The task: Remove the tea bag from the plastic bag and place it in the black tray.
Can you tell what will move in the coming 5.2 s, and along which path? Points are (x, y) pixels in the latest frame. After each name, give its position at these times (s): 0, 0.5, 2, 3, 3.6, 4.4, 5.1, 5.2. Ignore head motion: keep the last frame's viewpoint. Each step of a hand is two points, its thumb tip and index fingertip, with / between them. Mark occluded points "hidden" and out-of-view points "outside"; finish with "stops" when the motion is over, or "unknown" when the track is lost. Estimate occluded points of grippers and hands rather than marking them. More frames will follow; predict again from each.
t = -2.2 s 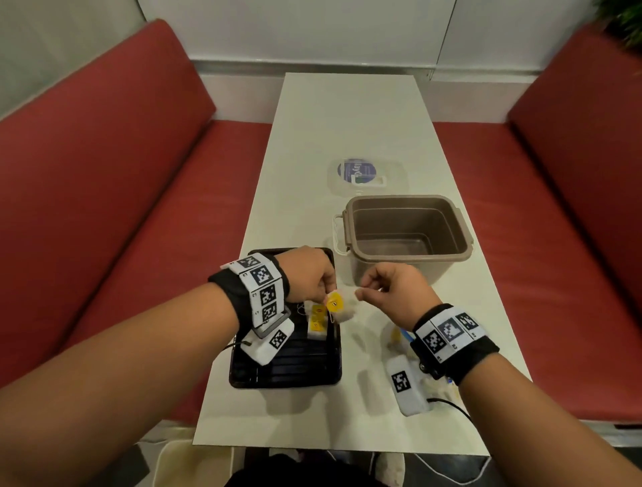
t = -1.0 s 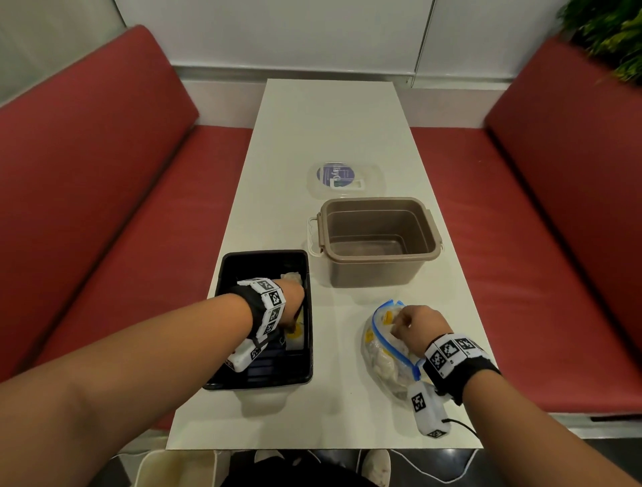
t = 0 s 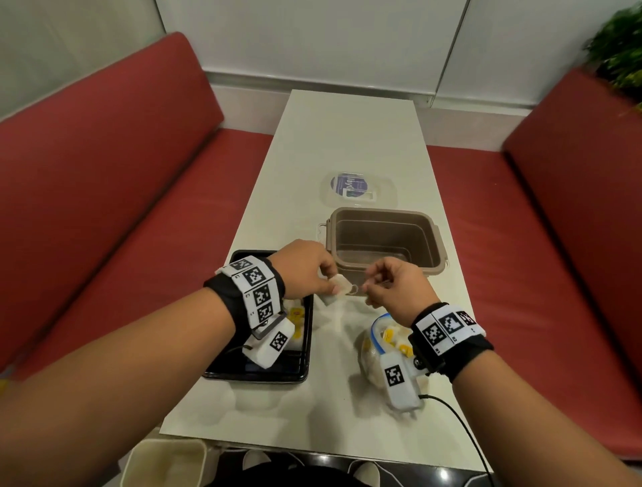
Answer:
clear zip bag with blue seal: (381, 353) (384, 365) (383, 365) (385, 367) (387, 371) (393, 378) (393, 360) (392, 360)
tea bag with yellow tag: (335, 289) (281, 342) (293, 349) hidden hidden hidden hidden hidden
tea bag with yellow tag: hidden hidden (292, 327) (289, 350) stops
tea bag with yellow tag: hidden hidden hidden hidden hidden (395, 313) (430, 273) (426, 268)
left hand: (341, 287)/(332, 281) (282, 338)/(285, 332) (294, 318)/(295, 313) (297, 341)/(290, 327) (342, 301)/(329, 296) (393, 317)/(378, 302) (414, 260)/(404, 274) (417, 258)/(400, 273)
right hand: (367, 287)/(368, 277) (389, 335)/(387, 332) (381, 309)/(381, 314) (399, 344)/(397, 349) (395, 353)/(392, 352) (392, 305)/(395, 301) (396, 351)/(398, 352) (391, 352)/(399, 355)

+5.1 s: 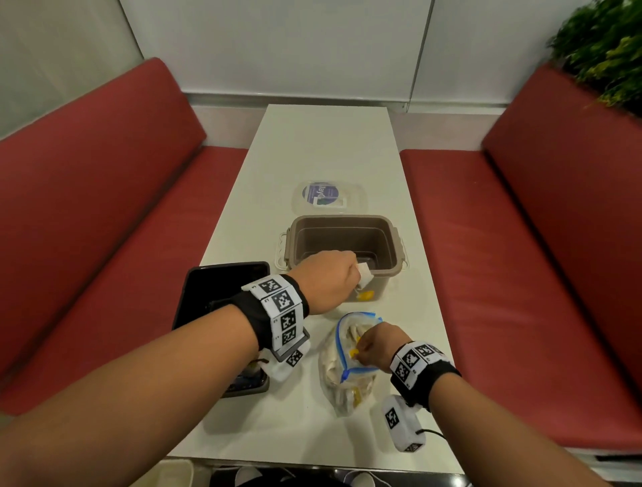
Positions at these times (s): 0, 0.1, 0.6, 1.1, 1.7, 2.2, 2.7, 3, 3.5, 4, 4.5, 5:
clear zip bag with blue seal: (347, 363) (347, 364) (343, 364) (336, 365) (333, 361) (326, 359) (314, 325) (314, 325) (314, 325) (314, 325) (356, 369) (371, 377)
tea bag with yellow tag: (363, 275) (358, 270) (283, 263) (234, 339) (249, 366) (247, 356) (236, 353) hidden hidden hidden hidden hidden
tea bag with yellow tag: hidden hidden (358, 330) (354, 325) (353, 327) (346, 317) (272, 303) (248, 347) (258, 361) (251, 359) stops
left hand: (357, 263)/(348, 278) (358, 261)/(344, 277) (284, 250)/(275, 259) (245, 331)/(246, 325) (254, 366)/(252, 361) (254, 350)/(256, 345) (271, 304)/(271, 293) (246, 341)/(252, 329) (254, 360)/(250, 352) (264, 317)/(253, 310) (356, 338)/(350, 343) (357, 343)/(342, 338)
right hand: (356, 355)/(360, 356) (352, 356)/(362, 358) (362, 317)/(363, 326) (355, 308)/(357, 319) (358, 323)/(359, 333) (348, 311)/(346, 317) (266, 306)/(279, 287) (267, 326)/(278, 318) (264, 341)/(270, 341) (290, 318)/(293, 323) (379, 347)/(375, 350) (376, 366)/(383, 359)

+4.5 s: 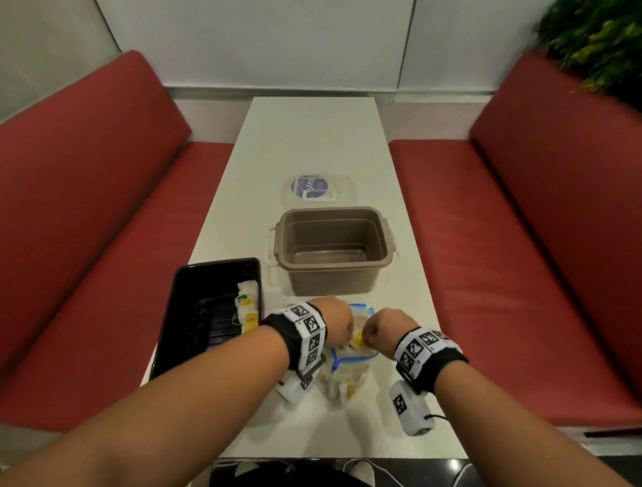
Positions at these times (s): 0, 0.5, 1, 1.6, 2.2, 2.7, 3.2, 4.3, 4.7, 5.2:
clear zip bag with blue seal: (348, 362) (364, 369) (363, 369) (326, 361) (326, 361) (326, 361) (326, 361) (326, 361) (326, 361) (358, 369)
tea bag with yellow tag: hidden hidden (347, 315) (226, 276) (227, 284) (228, 290) stops
tea bag with yellow tag: hidden hidden (359, 332) (333, 295) (316, 309) (294, 295) (238, 286) (230, 299) stops
left hand: (347, 331)/(342, 335) (349, 335)/(334, 331) (349, 314)/(347, 314) (220, 266)/(223, 266) (230, 279)/(227, 279) (220, 274)/(218, 272) (239, 274)/(235, 272) (221, 274)/(221, 276) (315, 282)/(311, 287) (361, 336)/(344, 333)
right hand: (372, 338)/(368, 341) (369, 357)/(376, 350) (361, 335)/(367, 334) (333, 288)/(332, 290) (313, 301)/(313, 304) (288, 290)/(294, 293) (248, 276)/(249, 273) (269, 298)/(274, 297) (361, 314)/(353, 315) (375, 347)/(367, 337)

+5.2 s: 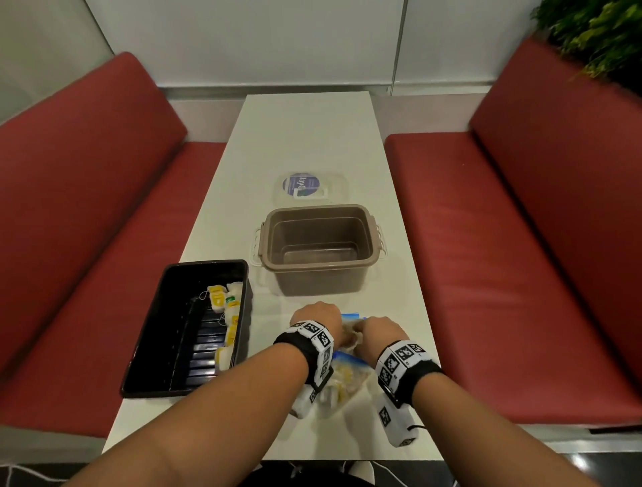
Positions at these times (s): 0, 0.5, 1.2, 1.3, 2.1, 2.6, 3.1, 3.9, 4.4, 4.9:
clear zip bag with blue seal: (344, 370) (346, 371) (313, 369) (313, 369) (313, 369) (313, 369) (313, 369) (313, 369) (313, 369) (336, 370)
tea bag with yellow tag: hidden (345, 338) (240, 259) (210, 272) (220, 309) stops
tea bag with yellow tag: hidden (354, 325) (316, 309) (304, 316) (292, 317) (260, 300) (217, 292) (220, 320) (216, 324) (216, 324)
left hand: (348, 336)/(331, 334) (344, 332)/(343, 332) (236, 264)/(240, 250) (203, 264)/(212, 260) (210, 297)/(211, 295) (237, 284)/(236, 281) (215, 282)/(222, 278) (205, 321)/(210, 306) (215, 301)/(212, 291) (337, 324)/(333, 329)
right hand: (363, 347)/(355, 337) (362, 328)/(360, 328) (314, 307)/(313, 304) (308, 308)/(305, 307) (297, 313)/(294, 314) (270, 298)/(264, 283) (253, 295)/(257, 285) (237, 311)/(247, 301) (279, 295)/(271, 295) (359, 352)/(351, 357)

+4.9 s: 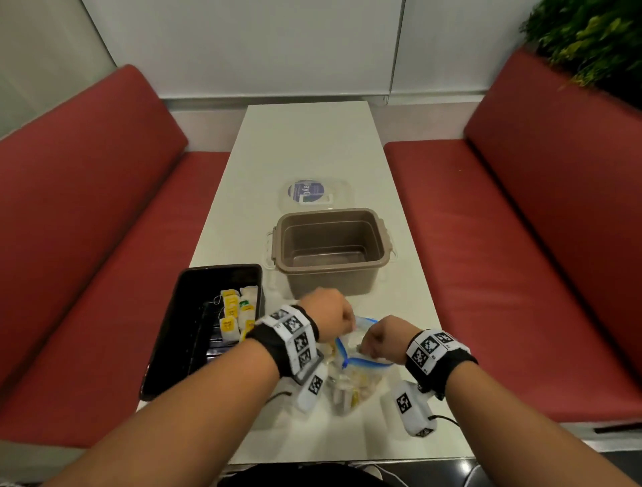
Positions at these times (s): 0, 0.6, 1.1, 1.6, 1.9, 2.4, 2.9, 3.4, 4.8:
clear zip bag with blue seal: (353, 370) (360, 364) (358, 364) (356, 366) (362, 367) (368, 361) (367, 358) (392, 364) (343, 333)
tea bag with yellow tag: hidden hidden (351, 346) (354, 335) (358, 330) (359, 311) (357, 308) (357, 311) (215, 327)
left hand: (352, 324)/(348, 329) (341, 327)/(356, 321) (329, 335)/(333, 326) (336, 339)/(337, 329) (346, 333)/(345, 324) (343, 319)/(350, 317) (336, 309)/(339, 312) (354, 311)/(346, 319) (211, 330)/(229, 309)
right hand: (373, 352)/(366, 357) (361, 357)/(356, 339) (352, 358)/(351, 340) (354, 346)/(354, 338) (360, 337)/(360, 344) (369, 328)/(375, 334) (377, 322)/(384, 333) (402, 328)/(411, 336) (309, 285)/(307, 295)

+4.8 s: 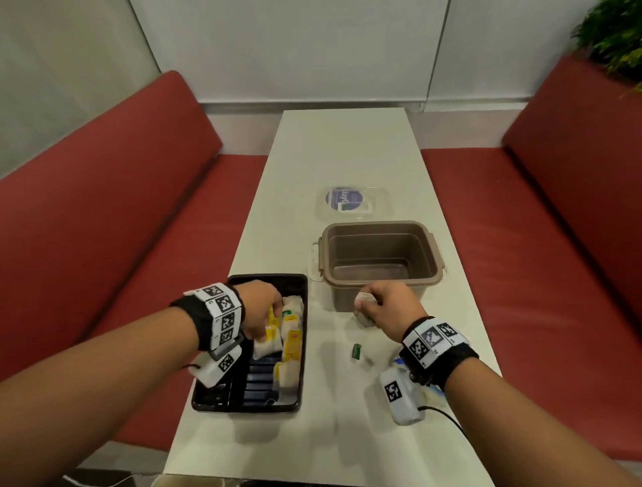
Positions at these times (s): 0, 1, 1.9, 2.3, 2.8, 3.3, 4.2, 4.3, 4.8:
clear zip bag with blue seal: (416, 380) (416, 380) (416, 380) (416, 380) (416, 380) (416, 380) (449, 387) (445, 380) (448, 385)
tea bag with green tag: (364, 307) (290, 285) (230, 344) (249, 349) (268, 355) (271, 353) stops
left hand: (260, 341)/(276, 320) (295, 278)/(299, 264) (237, 337)/(238, 337) (247, 340)/(250, 343) (264, 346)/(269, 348) (270, 334)/(269, 329) (425, 359)/(420, 359) (410, 356)/(405, 354) (405, 367)/(401, 368)
right hand: (361, 301)/(359, 312) (298, 282)/(310, 272) (298, 304)/(298, 301) (298, 319)/(304, 298) (301, 320)/(307, 299) (299, 321)/(307, 300) (454, 365)/(453, 371) (454, 377)/(450, 370) (450, 378)/(444, 375)

